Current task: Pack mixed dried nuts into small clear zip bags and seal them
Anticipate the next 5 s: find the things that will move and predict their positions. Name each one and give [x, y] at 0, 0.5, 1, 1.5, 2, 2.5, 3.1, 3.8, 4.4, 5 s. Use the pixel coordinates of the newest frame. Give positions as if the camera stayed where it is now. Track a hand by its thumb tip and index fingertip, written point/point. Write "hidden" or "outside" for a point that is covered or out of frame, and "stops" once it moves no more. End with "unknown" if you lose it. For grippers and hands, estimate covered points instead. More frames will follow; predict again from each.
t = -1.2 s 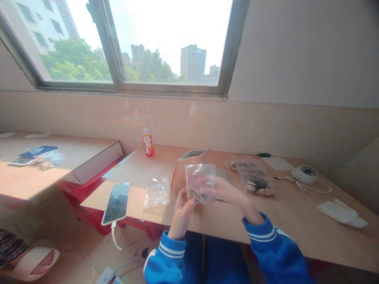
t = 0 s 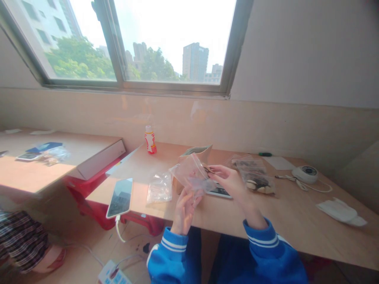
clear zip bag: [193, 177] [187, 176] [186, 175] [186, 175] [197, 176] [202, 182] [196, 183] [163, 180] [195, 182] [152, 179]
dark dried food pieces: [207, 170] [196, 148] [192, 151] hidden hidden hidden hidden hidden hidden hidden
left hand: [192, 192]/[193, 183] [187, 190]/[186, 183] [187, 189]/[185, 179] [187, 188]/[185, 181] [189, 189]/[185, 189] [188, 189]/[187, 188] [181, 188]/[180, 188] [152, 192]/[152, 192] [175, 191]/[172, 190] [142, 188]/[138, 178]
right hand: [208, 174]/[207, 169] [202, 147]/[201, 144] [201, 151]/[193, 150] [200, 170]/[198, 175] [196, 186]/[195, 189] [194, 190]/[194, 186] [196, 189]/[194, 184] [194, 150]/[188, 146] [203, 175]/[204, 175] [236, 178]/[237, 174]

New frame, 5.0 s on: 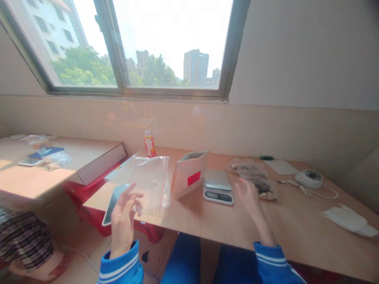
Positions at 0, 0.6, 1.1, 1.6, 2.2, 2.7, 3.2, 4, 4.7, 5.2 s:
clear zip bag: [148, 185] [160, 192] [154, 193] stops
clear zip bag: [264, 190] [262, 191] [243, 214] [222, 223] [197, 199] [195, 201] [227, 209] [207, 209] [189, 189] [176, 187]
pale dried slice: hidden hidden hidden hidden hidden hidden hidden [202, 200] [217, 184] [193, 152]
left hand: [138, 195]/[135, 184] [148, 199]/[151, 190] [185, 198]/[189, 190] [218, 229]/[213, 231] [200, 201]/[201, 198] [200, 202]/[200, 212] [198, 206]/[205, 224] [196, 211]/[203, 197] [182, 197]/[188, 189] [171, 196]/[176, 189]
right hand: [236, 184]/[237, 179] [268, 194]/[267, 188] [253, 198]/[249, 196] [227, 198]/[223, 197] [201, 203]/[200, 199] [200, 207]/[198, 212] [245, 195]/[243, 194] [212, 208]/[206, 195] [223, 190]/[227, 183] [200, 156]/[200, 146]

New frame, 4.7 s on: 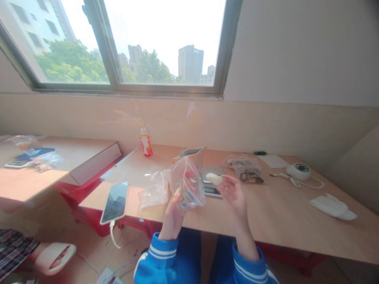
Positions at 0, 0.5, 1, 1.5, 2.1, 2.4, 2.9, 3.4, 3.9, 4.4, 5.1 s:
clear zip bag: [187, 184] [175, 183] [176, 184] [178, 180] [185, 185] [185, 185] [187, 183] [176, 178] [175, 179] [177, 183] [173, 184]
pale dried slice: [214, 179] [190, 149] [187, 149] hidden hidden hidden hidden hidden hidden hidden hidden
dark and tan dried slices: hidden hidden hidden hidden hidden hidden [186, 184] [186, 174] [189, 173] [189, 171] [191, 152]
left hand: [180, 193]/[186, 185] [169, 192]/[174, 185] [170, 192]/[175, 186] [174, 197]/[177, 183] [181, 194]/[177, 184] [177, 193]/[175, 197] [178, 191]/[179, 188] [177, 194]/[174, 189] [182, 195]/[175, 184] [169, 192]/[174, 180] [167, 192]/[171, 182]
right hand: [219, 184]/[223, 178] [197, 152]/[197, 143] [191, 154]/[190, 147] [192, 170]/[185, 171] [185, 190]/[175, 181] [189, 186]/[180, 183] [191, 186]/[186, 182] [192, 176]/[190, 173] [188, 178]/[186, 172] [190, 175]/[189, 165] [191, 155]/[189, 147]

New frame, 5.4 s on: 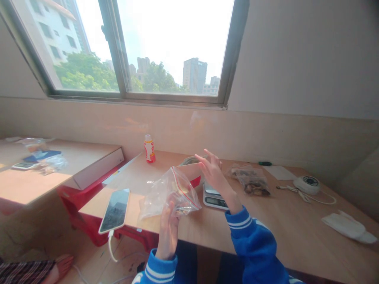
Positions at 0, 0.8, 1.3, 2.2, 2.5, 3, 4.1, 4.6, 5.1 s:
clear zip bag: [176, 193] [181, 195] [182, 191] [193, 194] [166, 185] [199, 193] [159, 187] [161, 193] [160, 197]
clear zip bag: [256, 186] [256, 186] [256, 186] [256, 186] [256, 186] [256, 186] [258, 187] [262, 210] [258, 209]
left hand: [172, 203]/[176, 191] [179, 203]/[182, 191] [181, 213]/[180, 189] [180, 203]/[175, 195] [156, 200]/[151, 193] [184, 209]/[182, 199] [149, 197]/[147, 189] [162, 190]/[164, 185] [162, 187]/[165, 184]
right hand: [202, 163]/[196, 159] [203, 166]/[204, 163] [204, 170]/[199, 171] [205, 196]/[199, 188] [200, 160]/[197, 148] [210, 175]/[208, 175] [248, 191]/[248, 186] [274, 208]/[276, 204] [269, 206]/[269, 202]

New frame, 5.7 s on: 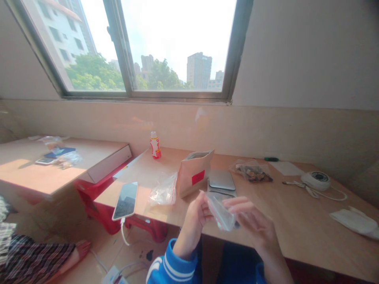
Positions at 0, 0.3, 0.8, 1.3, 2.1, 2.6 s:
clear zip bag: [221, 211] [206, 218] [208, 208] [208, 200] [235, 206] [207, 204]
left hand: [203, 193]/[217, 205] [199, 195]/[200, 202] [209, 203]/[208, 212] [212, 202]/[212, 212] [215, 206]/[218, 223] [200, 196]/[199, 186]
right hand: [235, 215]/[229, 216] [228, 217]/[213, 223] [213, 208]/[210, 214] [217, 200]/[214, 204] [256, 192]/[253, 194] [234, 190]/[231, 187]

